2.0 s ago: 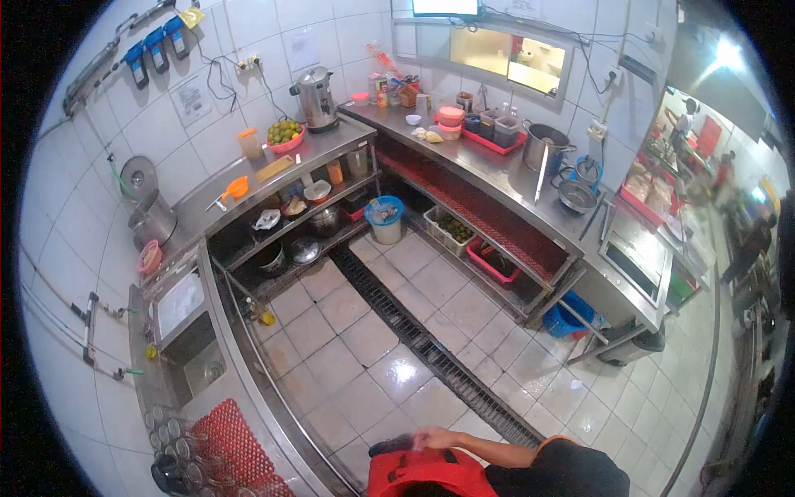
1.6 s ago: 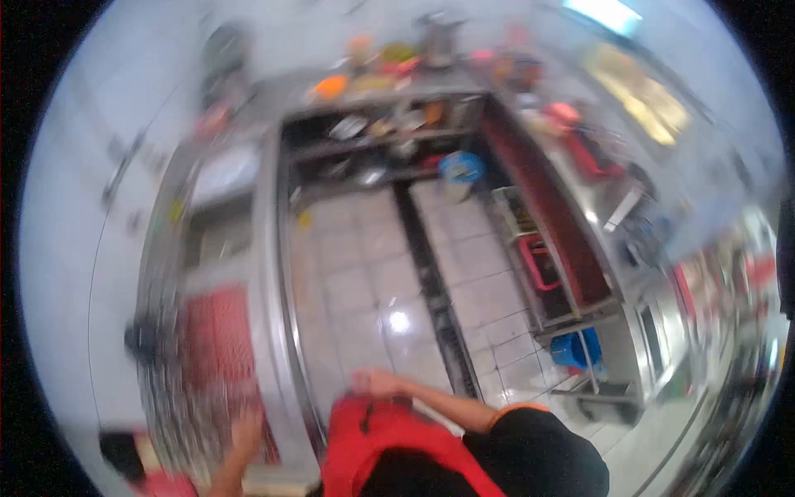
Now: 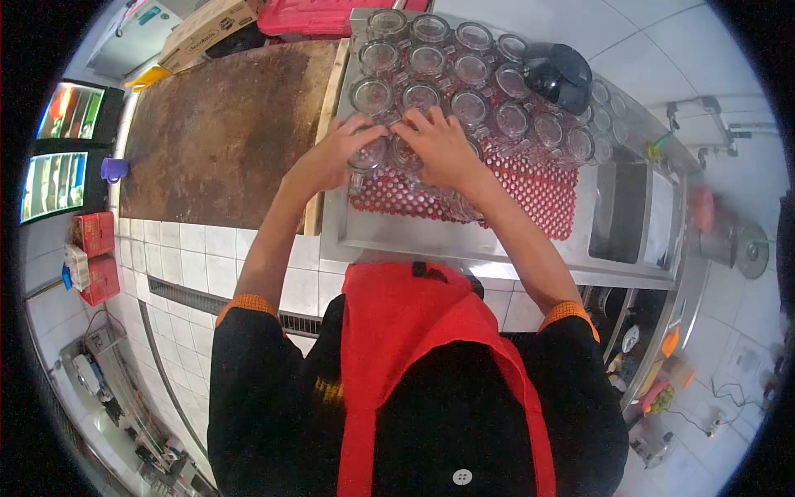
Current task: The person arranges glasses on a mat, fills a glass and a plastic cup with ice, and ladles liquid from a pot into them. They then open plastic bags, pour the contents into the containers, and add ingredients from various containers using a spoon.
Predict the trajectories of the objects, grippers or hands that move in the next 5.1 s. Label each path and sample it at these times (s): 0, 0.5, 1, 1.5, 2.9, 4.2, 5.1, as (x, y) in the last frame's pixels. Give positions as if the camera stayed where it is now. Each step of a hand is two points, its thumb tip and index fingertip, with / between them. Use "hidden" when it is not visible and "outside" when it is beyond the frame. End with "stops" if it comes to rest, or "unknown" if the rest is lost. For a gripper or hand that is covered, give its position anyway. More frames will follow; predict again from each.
clear glass mug: hidden hidden (485, 201) (485, 201) (496, 197) (539, 219) (514, 422)
clear glass mug: hidden hidden hidden (465, 159) (465, 159) (504, 247) (487, 402)
clear glass mug: hidden hidden hidden hidden (623, 164) (617, 197) (435, 487)
clear glass mug: hidden hidden hidden hidden (590, 150) (610, 165) (445, 475)
left hand: (351, 168)/(380, 125) (357, 172)/(341, 136) (360, 177)/(343, 140) (450, 196)/(442, 172) (463, 191)/(449, 184) (487, 227)/(488, 222) (509, 386)/(508, 384)
right hand: (427, 160)/(401, 126) (407, 166)/(420, 126) (407, 164)/(440, 120) (499, 225)/(536, 196) (613, 172)/(604, 167) (606, 180)/(600, 178) (446, 481)/(435, 480)

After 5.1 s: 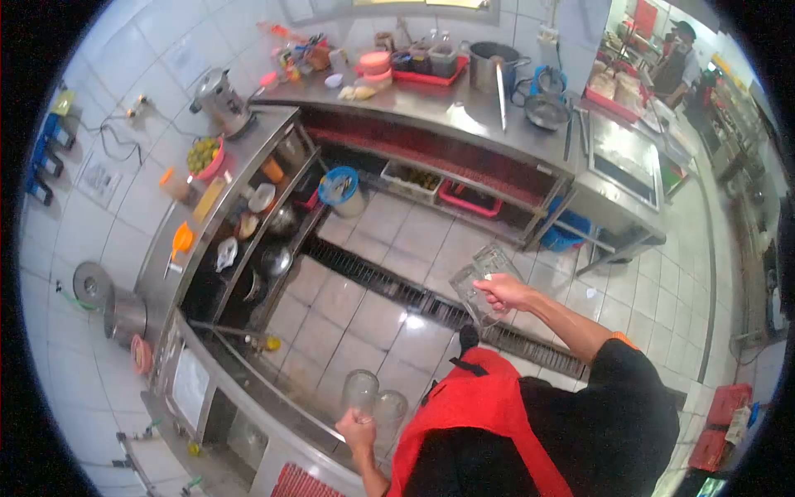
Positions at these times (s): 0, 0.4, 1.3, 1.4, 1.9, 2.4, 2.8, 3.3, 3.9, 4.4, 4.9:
clear glass mug: (360, 391) (387, 341) (386, 137) (391, 121) (383, 179) (472, 412) (526, 440) (497, 385) (472, 379) (527, 317) (563, 203)
clear glass mug: (389, 416) (394, 320) (406, 140) (413, 121) (407, 146) (411, 374) outside outside hidden hidden hidden
clear glass mug: (496, 267) (509, 122) (477, 83) (473, 82) hidden hidden hidden hidden hidden (474, 86) (474, 86)
clear glass mug: (473, 291) (488, 127) (456, 84) (456, 81) hidden hidden hidden hidden hidden (457, 79) (457, 79)
left hand: (362, 411)/(362, 413) (388, 353)/(381, 353) (383, 148)/(380, 150) (389, 132)/(390, 134) (398, 188)/(400, 187) (474, 400)/(472, 393) (530, 437)/(534, 429) (502, 383)/(498, 371) (481, 369)/(474, 362) (524, 306)/(530, 297) (550, 188)/(550, 203)
right hand: (477, 275)/(490, 286) (488, 138)/(499, 137) (467, 101)/(467, 99) (467, 99)/(465, 97) (427, 157)/(402, 148) (422, 372)/(389, 385) outside outside outside (519, 331)/(525, 318) (571, 214)/(576, 204)

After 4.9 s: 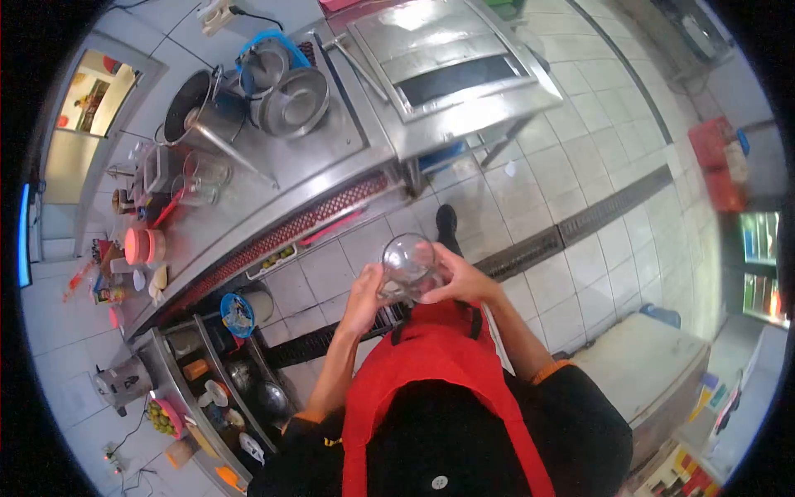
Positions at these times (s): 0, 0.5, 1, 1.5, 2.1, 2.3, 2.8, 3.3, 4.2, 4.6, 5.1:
clear glass mug: (409, 265) (353, 182) (331, 128) (365, 94) (372, 81) (383, 68) (408, 36) (437, 17) (400, 34) (349, 56) (355, 64)
metal ice scoop: hidden (427, 92) (433, 124) (439, 127) (431, 119) (436, 113) (463, 17) outside (467, 28) (435, 113) (439, 116)
left hand: (376, 264)/(393, 274) (341, 217)/(349, 221) (317, 161)/(324, 183) (358, 129)/(366, 140) (362, 115)/(370, 120) (367, 100)/(377, 106) (386, 58)/(392, 65) (418, 34)/(419, 42) (377, 55)/(385, 55) (333, 85)/(343, 86) (338, 97)/(349, 96)
right hand: (429, 289)/(425, 237) (422, 53)/(419, 56) (449, 103)/(453, 106) (456, 108)/(457, 107) (443, 100)/(442, 102) (449, 92)/(447, 98) (484, 3)/(486, 10) outside (490, 15)/(489, 13) (451, 95)/(455, 97) (459, 98)/(463, 100)

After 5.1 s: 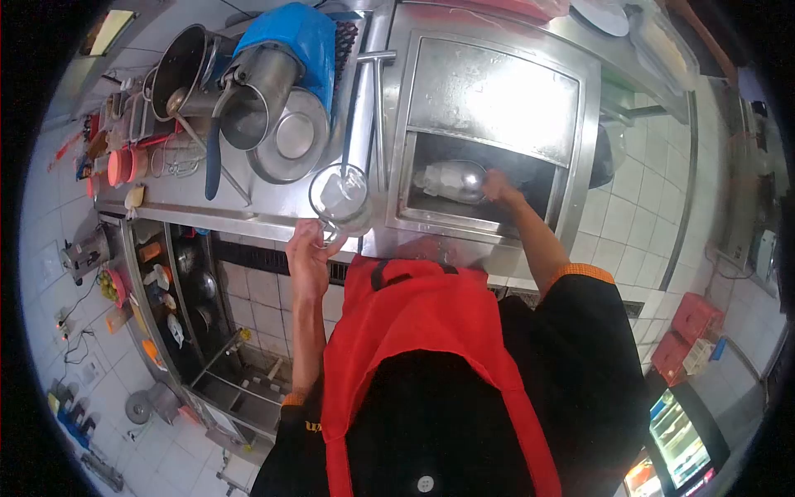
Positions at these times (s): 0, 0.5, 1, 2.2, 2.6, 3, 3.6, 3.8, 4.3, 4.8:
clear glass mug: (342, 196) (381, 189) (429, 190) (164, 217) (143, 187) (142, 177) stops
clear glass mug: (184, 153) (184, 153) (184, 153) (184, 153) (184, 153) (184, 153) (187, 144) (187, 145) (175, 155) (157, 169)
clear glass mug: (164, 162) (164, 162) (164, 162) (164, 162) (164, 162) (164, 162) (173, 151) (175, 148) (164, 152) (148, 144)
metal ice scoop: (452, 181) (502, 178) (511, 198) hidden hidden hidden hidden hidden hidden hidden
long steel ladle: (205, 149) (205, 149) (205, 149) (205, 149) (205, 149) (175, 101) (196, 69) (190, 66) (173, 60) (154, 54)
left hand: (308, 225)/(321, 225) (348, 207)/(354, 219) (392, 197)/(389, 215) (164, 233)/(168, 234) (146, 204)/(149, 202) (155, 200)/(155, 201) (187, 165)/(181, 161) (184, 163)/(180, 162) (163, 163)/(168, 161) (142, 159)/(145, 154)
right hand: (484, 180)/(487, 181) (548, 173)/(535, 166) (579, 192)/(585, 183) (451, 193)/(462, 183) (204, 198)/(208, 173) (169, 127)/(172, 106) (188, 71)/(197, 64) (198, 64)/(207, 59) (223, 41)/(231, 42) (151, 62)/(154, 62)

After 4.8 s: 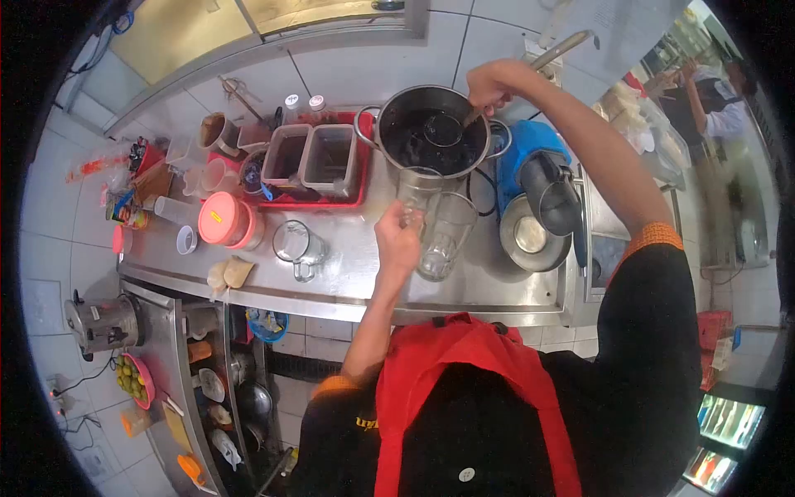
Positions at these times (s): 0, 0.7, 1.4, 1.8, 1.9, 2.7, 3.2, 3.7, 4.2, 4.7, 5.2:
clear glass mug: (446, 232) (449, 211) (442, 208) (418, 210) (416, 209) (422, 202) (427, 196) (420, 213) (390, 235) (390, 244) (390, 244)
clear glass mug: (417, 195) (417, 165) (402, 174) (377, 186) (372, 187) (382, 182) (385, 178) (375, 190) (354, 221) (353, 236) (351, 235)
long steel ladle: (491, 99) (496, 174) (469, 155) (483, 143) (482, 143) (483, 105) (505, 147) (454, 215) (469, 204) stops
left hand: (417, 211)/(417, 206) (424, 186)/(424, 185) (413, 198)/(410, 202) (392, 207)/(389, 206) (389, 206)/(386, 204) (398, 200)/(394, 197) (403, 191)/(399, 189) (395, 200)/(389, 202) (368, 235)/(368, 241) (378, 260)/(364, 257) (297, 266)/(302, 262)
right hand: (484, 104)/(494, 109) (484, 194)/(478, 181) (496, 190)/(483, 157) (462, 142)/(461, 141) (458, 142)/(459, 139) (479, 111)/(487, 116) (468, 171)/(469, 163) (466, 235)/(468, 213) (467, 216)/(471, 204) (393, 212)/(395, 205) (333, 161)/(349, 161)

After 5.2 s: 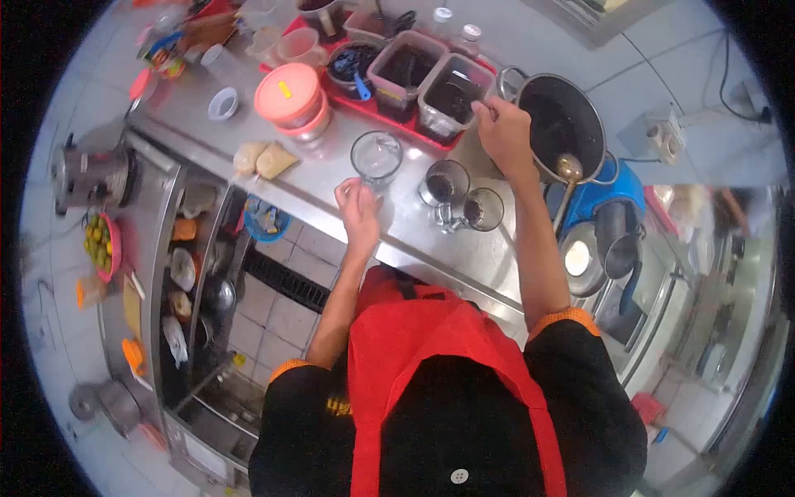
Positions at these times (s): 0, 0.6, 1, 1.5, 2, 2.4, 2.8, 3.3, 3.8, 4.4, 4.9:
clear glass mug: (376, 159) (403, 142) (416, 139) (421, 135) (407, 146) (406, 155) stops
small steel ladle: (466, 106) (498, 83) (500, 86) (452, 149) (466, 134) (468, 113) (468, 119) (454, 124) (454, 124) hidden hidden
clear plastic cup: hidden hidden hidden hidden hidden hidden hidden hidden hidden (147, 61) (418, 296)
left hand: (365, 186)/(369, 183) (372, 148)/(379, 147) (383, 143)/(390, 143) (385, 143)/(391, 140) (378, 155)/(382, 152) (350, 142)/(345, 141) unknown
right hand: (479, 102)/(488, 111) (540, 70)/(538, 81) (569, 65)/(559, 74) (481, 206)/(491, 204) (503, 196)/(508, 193) (504, 130)/(502, 126) (490, 110)/(492, 123) unknown

